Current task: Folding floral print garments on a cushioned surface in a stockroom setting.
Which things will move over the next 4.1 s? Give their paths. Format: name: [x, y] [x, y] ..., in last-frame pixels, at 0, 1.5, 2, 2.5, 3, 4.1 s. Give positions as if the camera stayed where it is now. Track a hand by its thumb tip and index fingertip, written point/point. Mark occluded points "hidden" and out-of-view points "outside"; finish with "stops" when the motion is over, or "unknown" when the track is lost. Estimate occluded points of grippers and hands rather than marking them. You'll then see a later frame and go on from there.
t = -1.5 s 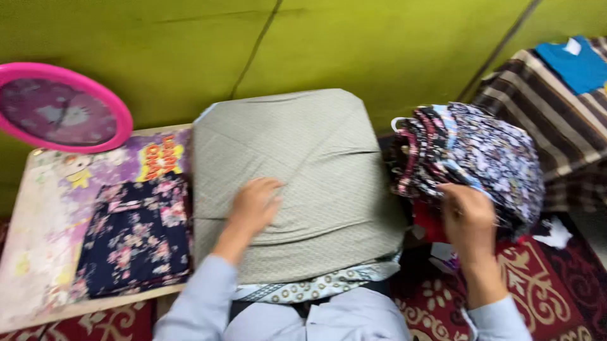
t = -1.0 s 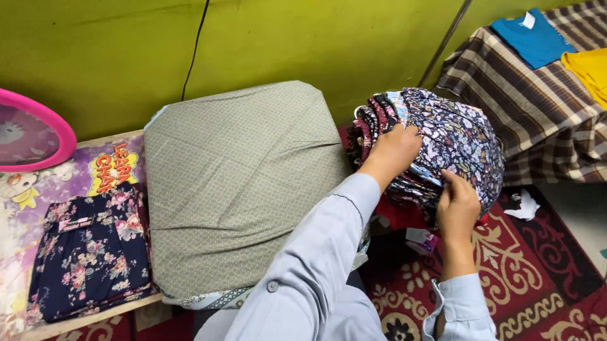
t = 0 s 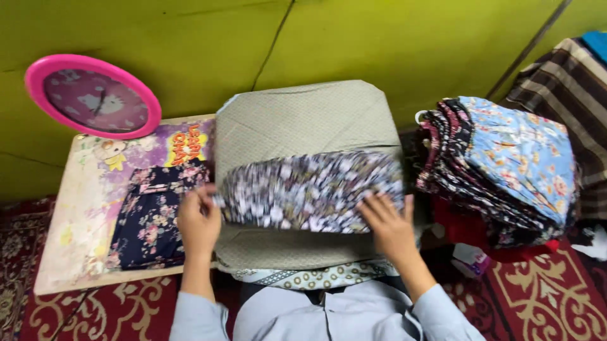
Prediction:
dark navy shorts with white flower and leaf print: [308, 191] [294, 208] [291, 212] [290, 96] [302, 160] [300, 188]
left hand: [208, 201]/[212, 195] [206, 218]/[207, 198] [216, 238]/[219, 231] [196, 126]/[194, 114] [235, 215]/[238, 208] [297, 229]/[285, 200]
right hand: [373, 218]/[356, 204] [388, 193]/[385, 184] [356, 214]/[356, 210] [398, 90]/[399, 85] [397, 208]/[396, 205] [364, 214]/[382, 190]

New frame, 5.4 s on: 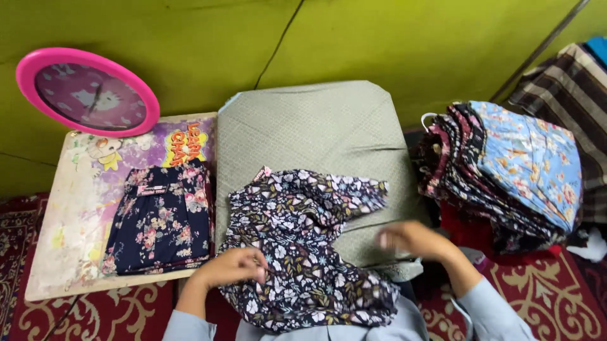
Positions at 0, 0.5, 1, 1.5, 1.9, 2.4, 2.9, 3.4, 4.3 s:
left hand: [264, 274]/[265, 271] [244, 208]/[239, 193] [231, 202]/[229, 198] [286, 241]/[283, 233] [278, 240]/[279, 231] [272, 243]/[267, 243] [270, 250]/[267, 250] [297, 231]/[291, 190] [309, 236]/[286, 191]
right hand: [381, 243]/[377, 243] [379, 190]/[384, 191] [433, 170]/[430, 168] [384, 210]/[392, 200] [380, 208]/[386, 196] [390, 212]/[397, 191] [389, 228]/[385, 226] [291, 224]/[293, 201] [335, 182]/[345, 162]

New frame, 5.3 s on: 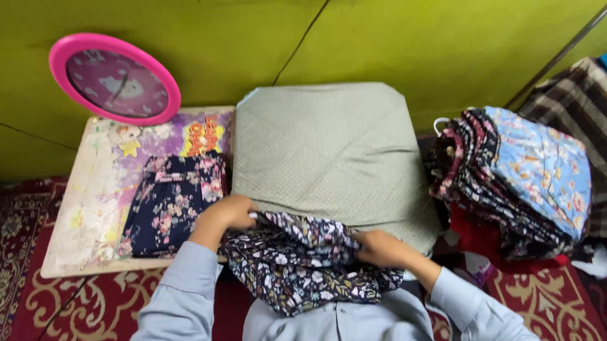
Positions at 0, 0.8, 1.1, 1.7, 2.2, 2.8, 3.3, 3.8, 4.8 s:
dark navy shorts with white flower and leaf print: [303, 262] [316, 163] [320, 187] [317, 188] [321, 191] [315, 198] [328, 214] [326, 215] [329, 236]
left hand: [257, 223]/[256, 219] [268, 225]/[274, 216] [274, 265]/[278, 257] [321, 243]/[302, 203] [310, 249]/[299, 208] [313, 238]/[300, 219] [302, 215]/[293, 186] [299, 217]/[279, 182] [269, 207]/[263, 186]
right hand: [358, 255]/[359, 246] [398, 226]/[392, 216] [419, 240]/[410, 241] [322, 255]/[331, 207] [301, 252]/[298, 210] [388, 206]/[386, 206] [307, 227]/[309, 199] [353, 181]/[370, 159] [369, 206]/[370, 199]

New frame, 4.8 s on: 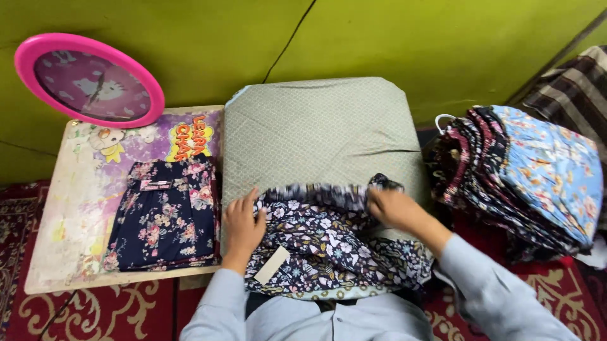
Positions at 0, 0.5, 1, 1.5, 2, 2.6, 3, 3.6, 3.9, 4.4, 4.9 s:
dark navy shorts with white flower and leaf print: [327, 242] [330, 220] [324, 127] [323, 158] [317, 199] [315, 200] [317, 198] [311, 203] [312, 225] [318, 229] [313, 223]
left hand: [264, 212]/[257, 190] [240, 180]/[243, 173] [260, 189]/[264, 185] [270, 215]/[275, 210] [277, 258]/[278, 238] [311, 246]/[288, 206] [311, 248]/[289, 207] [296, 249]/[293, 252] [282, 256]/[283, 255] [290, 229]/[258, 198] [292, 232]/[260, 195]
right hand: [369, 209]/[370, 202] [398, 190]/[393, 174] [424, 177]/[420, 169] [404, 208]/[401, 206] [394, 244]/[403, 228] [382, 223]/[394, 194] [304, 244]/[303, 198] [373, 213]/[369, 208] [372, 260]/[372, 259] [343, 206]/[350, 176] [282, 228]/[275, 188]

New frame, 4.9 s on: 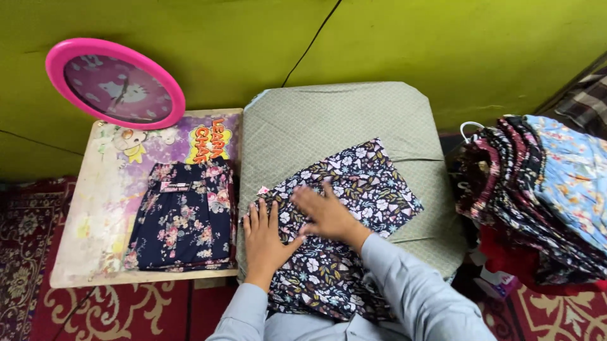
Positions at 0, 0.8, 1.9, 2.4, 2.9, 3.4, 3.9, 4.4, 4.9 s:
dark navy shorts with white flower and leaf print: [327, 232] [338, 274] [344, 183] [346, 202] [340, 205] [345, 207] [339, 211] [345, 230] [356, 235]
left hand: [305, 240]/[274, 202] [263, 247]/[279, 232] [279, 248]/[285, 242] [334, 255]/[318, 212] [336, 259]/[315, 217] [335, 261]/[316, 219] [318, 244]/[308, 229] [322, 230]/[314, 207] [324, 247]/[306, 203]
right hand: [296, 236]/[290, 195] [384, 308]/[384, 284] [437, 237]/[433, 235] [324, 263]/[336, 222] [407, 236]/[431, 209] [355, 219]/[367, 187] [381, 264]/[380, 261] [388, 204]/[398, 202] [447, 240]/[454, 232]

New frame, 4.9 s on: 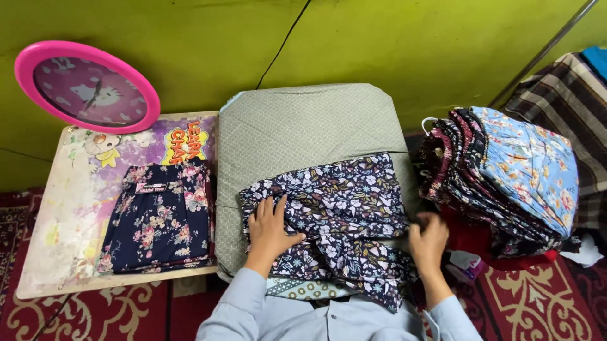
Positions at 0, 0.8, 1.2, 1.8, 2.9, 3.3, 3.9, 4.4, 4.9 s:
dark navy shorts with white flower and leaf print: [332, 225] [323, 223] [325, 223] [326, 230] [338, 119] [317, 182] [317, 205] stops
left hand: [302, 238]/[283, 198] [299, 223]/[279, 181] [303, 224]/[282, 185] [274, 203]/[274, 194] [238, 176]/[248, 173] [268, 248]/[274, 245] [305, 245]/[300, 216] [304, 251]/[287, 216] [306, 252]/[290, 218]
right hand: [415, 225]/[420, 217] [351, 191]/[367, 166] [334, 181]/[334, 163] [371, 180]/[358, 157] [438, 142]/[436, 134] [408, 230]/[403, 226] [320, 252]/[327, 220] [377, 226]/[392, 198] [337, 207]/[346, 179]

